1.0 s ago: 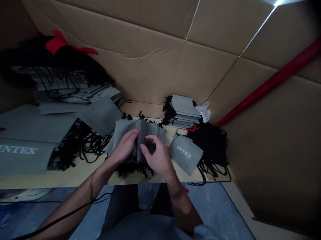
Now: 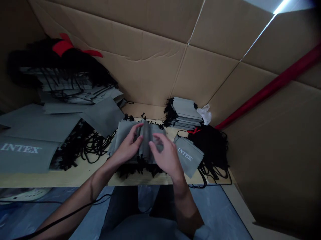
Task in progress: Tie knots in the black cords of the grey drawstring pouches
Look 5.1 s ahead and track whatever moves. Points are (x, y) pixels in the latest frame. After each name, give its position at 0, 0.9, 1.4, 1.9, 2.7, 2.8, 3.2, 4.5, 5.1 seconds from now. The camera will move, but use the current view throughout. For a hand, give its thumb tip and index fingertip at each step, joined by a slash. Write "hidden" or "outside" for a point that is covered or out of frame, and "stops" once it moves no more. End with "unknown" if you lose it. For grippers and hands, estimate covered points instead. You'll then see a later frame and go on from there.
left hand: (146, 133)/(143, 125) (146, 136)/(143, 126) (147, 136)/(145, 127) (146, 136)/(143, 126) (146, 134)/(144, 128) (145, 134)/(144, 127) (148, 135)/(147, 133) (146, 136)/(144, 130) (147, 136)/(144, 131)
right hand: (152, 142)/(152, 135) (152, 149)/(150, 134) (144, 149)/(144, 141) (159, 149)/(154, 135) (144, 147)/(142, 141) (143, 145)/(143, 139) (148, 143)/(148, 134) (156, 143)/(153, 140) (151, 139)/(153, 139)

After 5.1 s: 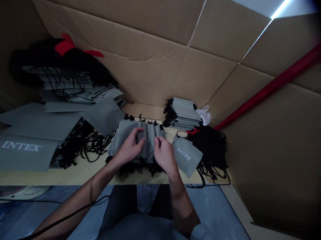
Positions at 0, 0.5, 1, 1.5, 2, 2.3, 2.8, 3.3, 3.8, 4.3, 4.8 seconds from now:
stack of grey drawstring pouches: (143, 139) (141, 137) (142, 139) (143, 136) (143, 138) (142, 137) (142, 137) (141, 139) (141, 136) (123, 133) (119, 131)
left hand: (147, 136)/(144, 131) (147, 135)/(144, 130) (148, 138)/(146, 132) (148, 137)/(145, 132) (148, 137)/(146, 130) (149, 136)/(146, 130) (146, 135)/(144, 130) (147, 135)/(144, 133) (145, 133)/(142, 131) (126, 125)/(117, 119) (106, 138)/(97, 124)
right hand: (151, 138)/(152, 139) (145, 156)/(137, 157) (159, 143)/(157, 141) (144, 155)/(142, 150) (158, 145)/(158, 140) (153, 148)/(151, 140) (155, 148)/(153, 145) (161, 144)/(161, 140) (142, 157)/(139, 144) (158, 144)/(151, 143) (153, 156)/(153, 128)

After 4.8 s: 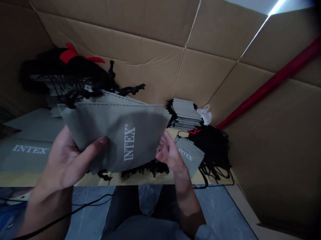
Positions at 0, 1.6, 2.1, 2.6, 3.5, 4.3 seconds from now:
stack of grey drawstring pouches: (119, 132) (149, 126) (149, 134) (161, 131) (111, 118) (140, 125)
left hand: (107, 139)/(99, 126) (103, 121)/(121, 118) unknown
right hand: (152, 156)/(153, 129) (143, 145)/(148, 138) (142, 144)/(145, 141) (151, 143)/(159, 134) (124, 144)/(122, 125) (155, 135)/(157, 128)

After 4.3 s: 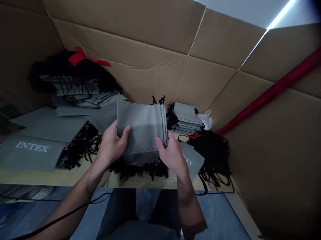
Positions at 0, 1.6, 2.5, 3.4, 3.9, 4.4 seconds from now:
stack of grey drawstring pouches: (141, 127) (140, 144) stops
left hand: (131, 126)/(129, 125) (125, 133)/(124, 128) (128, 133)/(127, 127) (127, 140)/(126, 136) (116, 140)/(120, 130) (122, 135)/(125, 130)
right hand: (156, 137)/(158, 131) (164, 135)/(166, 129) (160, 135)/(161, 128) (159, 138)/(161, 132) (167, 146)/(167, 143) (164, 138)/(164, 134)

